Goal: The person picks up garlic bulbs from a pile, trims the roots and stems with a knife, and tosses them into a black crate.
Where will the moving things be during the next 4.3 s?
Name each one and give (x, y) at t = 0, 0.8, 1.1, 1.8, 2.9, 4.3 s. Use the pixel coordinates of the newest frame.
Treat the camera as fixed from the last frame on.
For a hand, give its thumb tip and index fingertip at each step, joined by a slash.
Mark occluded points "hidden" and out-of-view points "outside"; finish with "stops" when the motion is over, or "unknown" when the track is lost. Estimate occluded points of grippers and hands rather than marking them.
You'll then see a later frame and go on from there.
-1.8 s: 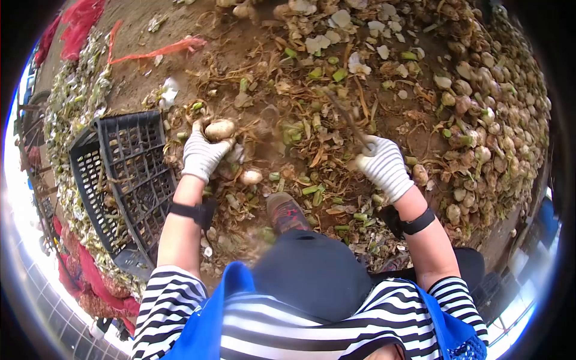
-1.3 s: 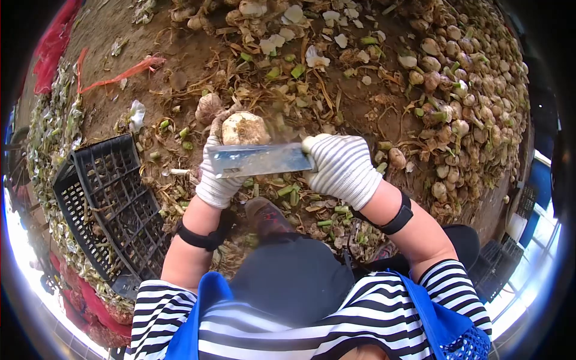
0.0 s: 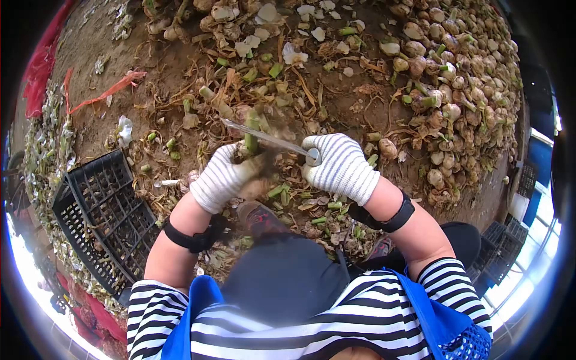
steel cleaver knife: (268, 139) (340, 109) (279, 151) (329, 130) hidden (344, 126)
large garlic bulb: hidden (234, 122) (263, 122) (290, 178) (262, 121) hidden
left hand: (265, 163)/(271, 153) (229, 145)/(235, 101) (272, 143)/(280, 123) (243, 132)/(283, 135) (271, 84)/(269, 81) (284, 153)/(258, 104)
right hand: (312, 164)/(306, 153) (349, 147)/(348, 138) (327, 165)/(328, 155) (352, 150)/(353, 145) (348, 155)/(348, 153) (350, 147)/(350, 145)

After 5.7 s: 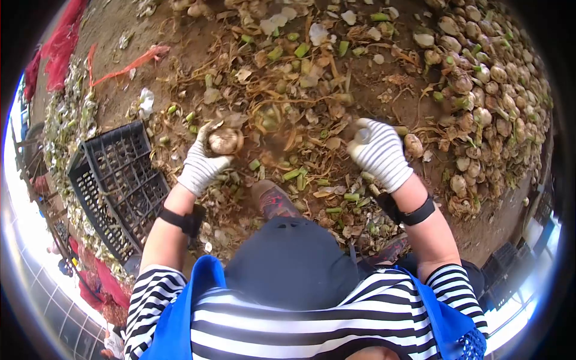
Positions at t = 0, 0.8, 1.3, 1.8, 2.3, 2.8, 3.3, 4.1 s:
steel cleaver knife: hidden (311, 146) (337, 106) (329, 139) (406, 105) (403, 98) (384, 101) (339, 108)
garlic bulb with pale stem: (225, 140) (283, 135) (267, 106) (297, 80) hidden hidden hidden hidden
garlic bulb: hidden hidden hidden hidden hidden (193, 30) (260, 52) (302, 126)
left hand: (218, 131)/(224, 122) (303, 172)/(303, 143) (284, 119)/(292, 99) (315, 79)/(335, 63) (347, 52)/(339, 26) (192, 56)/(163, 45) (264, 59)/(250, 35) (308, 113)/(303, 89)
right hand: (353, 138)/(352, 135) (345, 153)/(348, 146) (348, 152)/(352, 153) (336, 173)/(336, 166) (382, 134)/(384, 135) (378, 123)/(382, 127) (367, 123)/(367, 117) (366, 140)/(368, 132)

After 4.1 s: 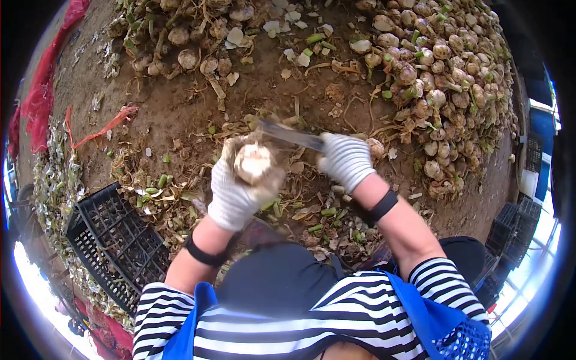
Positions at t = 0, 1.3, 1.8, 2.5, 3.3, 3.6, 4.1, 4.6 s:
steel cleaver knife: (290, 136) (336, 128) (307, 110) (281, 118) (314, 135) (301, 126) (309, 156) (358, 105)
small brown garlic bulb: (209, 66) (189, 62) hidden hidden hidden hidden hidden hidden
garlic bulb with long stem: (187, 58) (187, 58) (187, 58) (226, 95) (257, 156) (225, 127) (238, 146) hidden
left hand: (256, 150)/(250, 129) (220, 74)/(196, 64) (69, 192)/(60, 165) (232, 96)/(226, 76) (240, 133)/(263, 125) (228, 133)/(230, 117) (252, 153)/(238, 122) (281, 165)/(285, 145)
right hand: (320, 158)/(321, 150) (331, 160)/(332, 155) (316, 149)/(314, 142) (312, 140)/(313, 134) (338, 151)/(341, 147) (317, 165)/(320, 162) (331, 185)/(332, 178) (339, 141)/(340, 136)

